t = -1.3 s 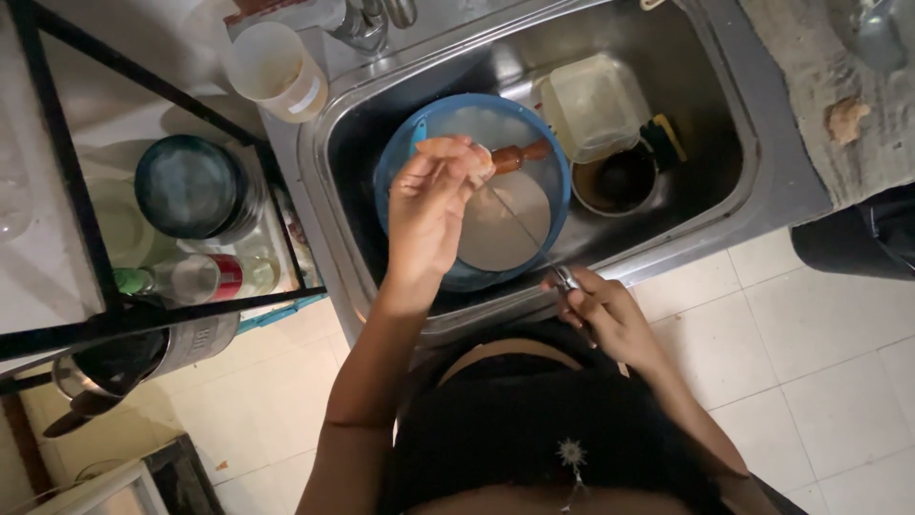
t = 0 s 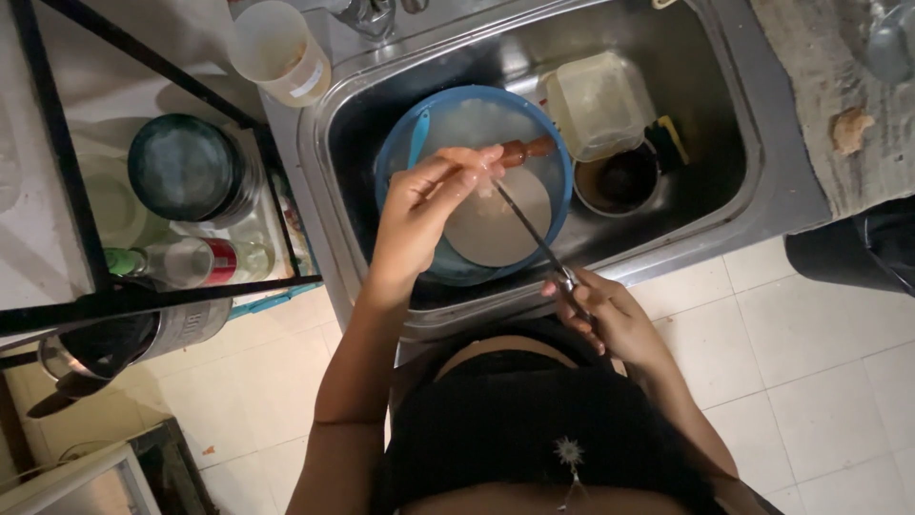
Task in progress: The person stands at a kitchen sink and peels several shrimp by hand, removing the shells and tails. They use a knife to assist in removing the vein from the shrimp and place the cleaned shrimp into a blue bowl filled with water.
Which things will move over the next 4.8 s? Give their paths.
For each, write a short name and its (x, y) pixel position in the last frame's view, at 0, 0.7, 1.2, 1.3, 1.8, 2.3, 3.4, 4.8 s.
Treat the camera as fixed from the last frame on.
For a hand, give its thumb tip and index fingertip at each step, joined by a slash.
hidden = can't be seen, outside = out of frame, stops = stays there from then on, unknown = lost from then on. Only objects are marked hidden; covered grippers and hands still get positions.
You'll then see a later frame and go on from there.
raw shrimp: (486, 180) (498, 173) (486, 169) (486, 170) (507, 181) (486, 177) (476, 189) (482, 169)
steel kitchen knife: (552, 257) (545, 267) (538, 262) (538, 262) (539, 243) (545, 256) (548, 264) (767, 170)
left hand: (480, 172)/(490, 168) (483, 176)/(498, 166) (478, 167)/(484, 165) (481, 168)/(489, 165) (500, 189)/(505, 181) (477, 164)/(489, 158) (478, 181)/(487, 183) (479, 156)/(500, 161)
right hand: (576, 280)/(554, 304) (569, 291)/(541, 304) (565, 289)/(542, 306) (563, 291)/(535, 306) (561, 281)/(533, 285) (573, 290)/(549, 306) (576, 288)/(561, 316) (760, 193)/(749, 204)

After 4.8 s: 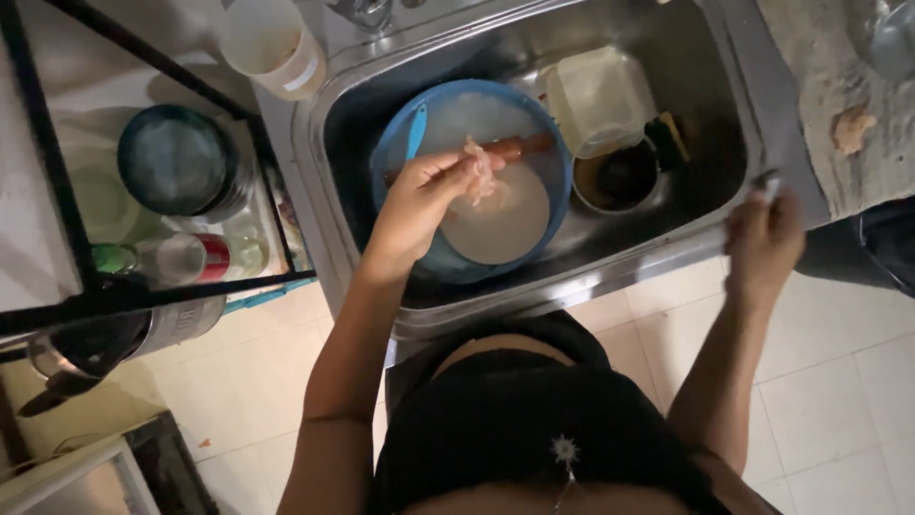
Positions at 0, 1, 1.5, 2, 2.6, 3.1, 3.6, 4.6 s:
raw shrimp: (480, 172) (536, 171) (530, 199) (529, 197) (527, 201) (527, 207) (514, 199) (519, 182)
steel kitchen knife: (769, 175) (828, 150) stops
left hand: (477, 159)/(499, 163) (537, 167)/(537, 157) (526, 188)/(524, 178) (522, 189)/(521, 179) (523, 195)/(523, 183) (520, 198)/(524, 182) (506, 188)/(510, 172) (516, 172)/(503, 177)
right hand: (761, 196)/(750, 207) (597, 188)/(593, 175) (540, 193)/(542, 193) (549, 196)/(549, 196) (548, 196)/(547, 199) (571, 187)/(565, 194) (607, 185)/(599, 195) (528, 194)/(526, 193)

